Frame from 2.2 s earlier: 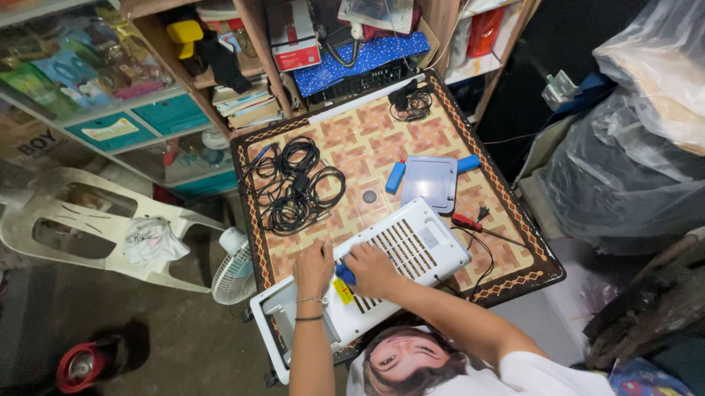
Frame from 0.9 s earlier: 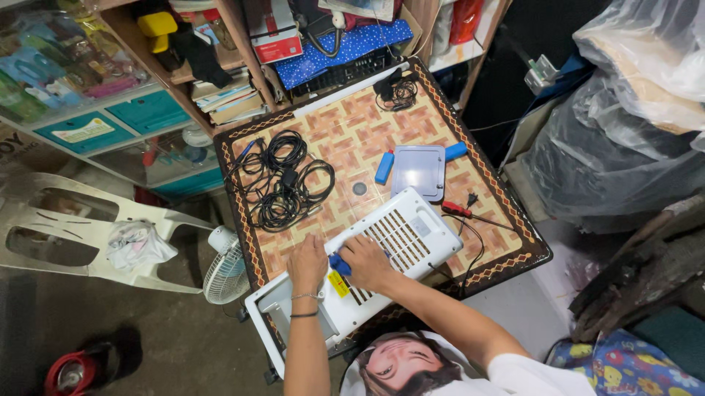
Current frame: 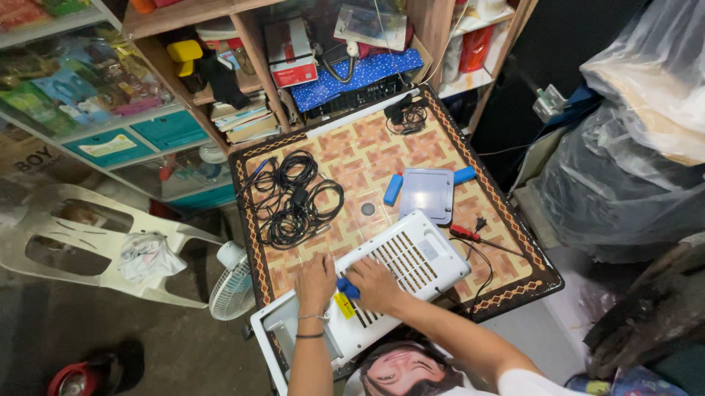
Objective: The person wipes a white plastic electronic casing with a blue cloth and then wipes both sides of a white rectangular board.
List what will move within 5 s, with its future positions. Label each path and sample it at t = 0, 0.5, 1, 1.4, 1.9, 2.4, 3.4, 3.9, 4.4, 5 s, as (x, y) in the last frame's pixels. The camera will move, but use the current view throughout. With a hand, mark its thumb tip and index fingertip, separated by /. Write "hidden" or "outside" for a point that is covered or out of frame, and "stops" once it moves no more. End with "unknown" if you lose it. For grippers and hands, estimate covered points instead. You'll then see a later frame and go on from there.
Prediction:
blue cloth: (348, 288) (368, 311) (337, 261) (375, 295) (350, 264) (374, 298) (367, 284) (379, 283) (361, 258) (383, 284)
left hand: (329, 257)/(325, 260) (327, 257)/(325, 256) (329, 259)/(326, 254) (329, 258)/(326, 257) (329, 258)/(326, 255) (330, 259)/(328, 258) (345, 266)/(334, 253) stops
right hand: (351, 290)/(350, 279) (372, 322)/(371, 309) (341, 262)/(342, 253) (378, 308)/(374, 291) (356, 269)/(353, 257) (378, 306)/(377, 294) (370, 286)/(371, 277) (383, 293)/(382, 278) (369, 261)/(365, 249) (390, 297)/(387, 280)

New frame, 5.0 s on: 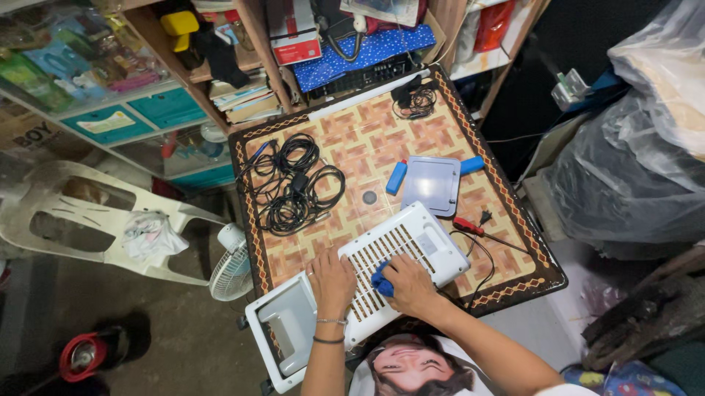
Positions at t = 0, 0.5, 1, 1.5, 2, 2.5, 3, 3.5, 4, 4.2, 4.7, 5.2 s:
blue cloth: (381, 279) (364, 263) (383, 285) (358, 247) (373, 272) (368, 261) (364, 233) (384, 266) (369, 254) (387, 282) (356, 243) (382, 273)
right hand: (388, 292)/(385, 275) (371, 268)/(372, 259) (387, 292)/(388, 279) (361, 248)/(366, 242) (378, 276)/(378, 265) (374, 267)/(376, 256) (367, 241)/(371, 228) (385, 274)/(389, 262) (373, 267)/(376, 251) (388, 292)/(392, 277) (363, 245)/(361, 238) (388, 289)/(388, 269)

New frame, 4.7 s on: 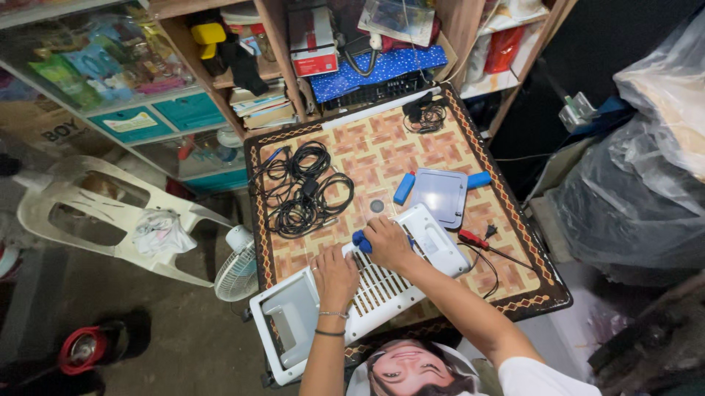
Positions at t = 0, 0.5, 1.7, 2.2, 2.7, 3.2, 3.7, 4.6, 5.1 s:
blue cloth: (362, 241) (387, 271) (371, 242) (401, 270) (383, 246) (390, 241) (409, 265) (403, 261) (395, 260)
right hand: (369, 244)/(368, 236) (392, 288)/(393, 267) (381, 251)/(375, 234) (406, 286)/(403, 266) (386, 254)/(389, 239) (395, 251)/(397, 235) (411, 275)/(414, 261) (402, 269)/(410, 257) (394, 267)/(403, 257)

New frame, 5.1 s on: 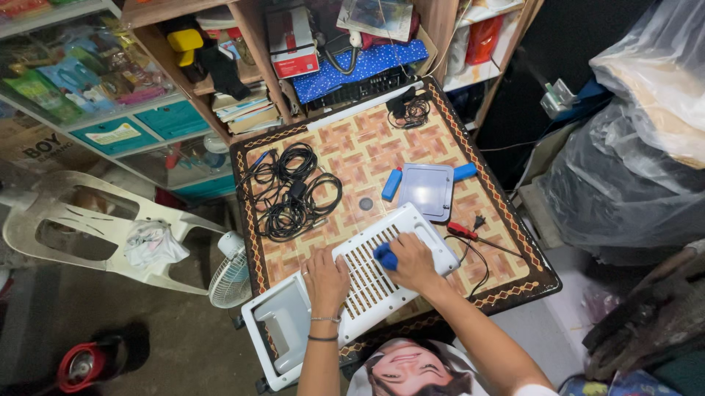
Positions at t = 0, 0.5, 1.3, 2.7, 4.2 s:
blue cloth: (386, 256) (369, 232) (356, 238) (377, 240) (396, 265)
left hand: (340, 258)/(330, 247) (340, 259)/(329, 249) (337, 260)/(328, 250) (384, 238)/(373, 233) (403, 267)/(388, 265)
right hand: (386, 263)/(393, 252) (371, 239)/(379, 231) (362, 245)/(364, 233) (419, 220)/(425, 217) (418, 224)/(424, 220)

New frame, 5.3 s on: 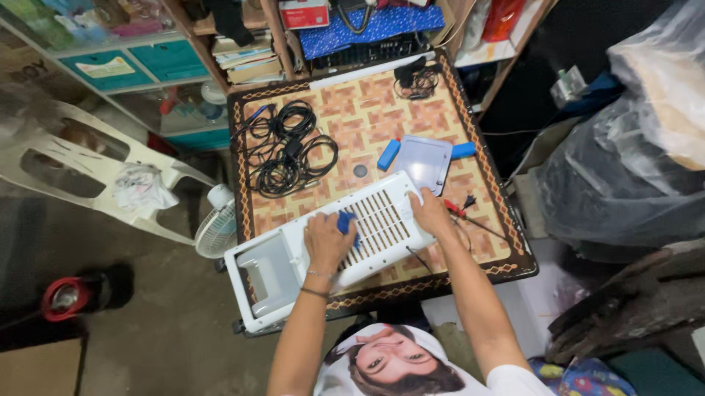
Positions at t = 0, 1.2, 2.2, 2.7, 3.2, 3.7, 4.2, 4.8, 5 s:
blue cloth: (346, 224) (333, 217) (331, 251) (333, 247) (328, 235) (336, 208) (358, 196) (383, 178) (393, 202)
left hand: (351, 223)/(337, 222) (339, 211)/(324, 213) (338, 248)/(321, 250) (348, 261)/(327, 241) (341, 245)/(325, 237) (348, 215)/(334, 208) (372, 204)/(357, 197) (389, 190)/(384, 175) (395, 220)/(392, 201)

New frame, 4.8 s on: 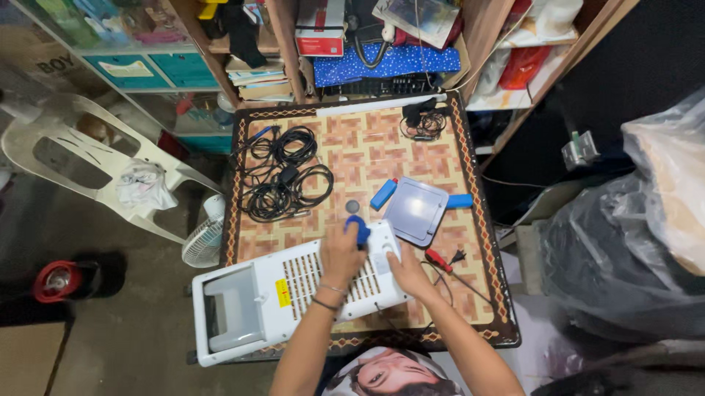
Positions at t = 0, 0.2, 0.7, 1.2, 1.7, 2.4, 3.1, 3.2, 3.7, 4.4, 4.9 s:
blue cloth: (357, 230) (363, 256) (214, 267) (195, 280) (206, 271) (209, 333) (361, 261) (377, 261) (228, 250) (235, 243) (335, 275)
white plastic vented casing: (300, 291) (298, 291) (305, 291) (295, 293) (312, 262) (311, 289) (306, 289) (306, 290) (314, 287) (314, 286) (306, 289)
left hand: (362, 243)/(357, 227) (362, 274)/(362, 256) (224, 273)/(201, 261) (200, 274)/(187, 273) (208, 267)/(196, 257) (213, 331)/(196, 321) (375, 278)/(382, 253) (390, 277)/(403, 255) (242, 246)/(223, 245) (259, 238)/(241, 234) (349, 289)/(350, 272)
right hand: (389, 254)/(394, 239) (392, 252)/(398, 239) (395, 254)/(402, 244) (378, 225)/(393, 233) (418, 257)/(422, 262) (415, 319)/(414, 325) (405, 259)/(409, 252) (416, 262)/(415, 254) (403, 264)/(406, 259) (378, 266)/(382, 253) (379, 269)/(380, 261)

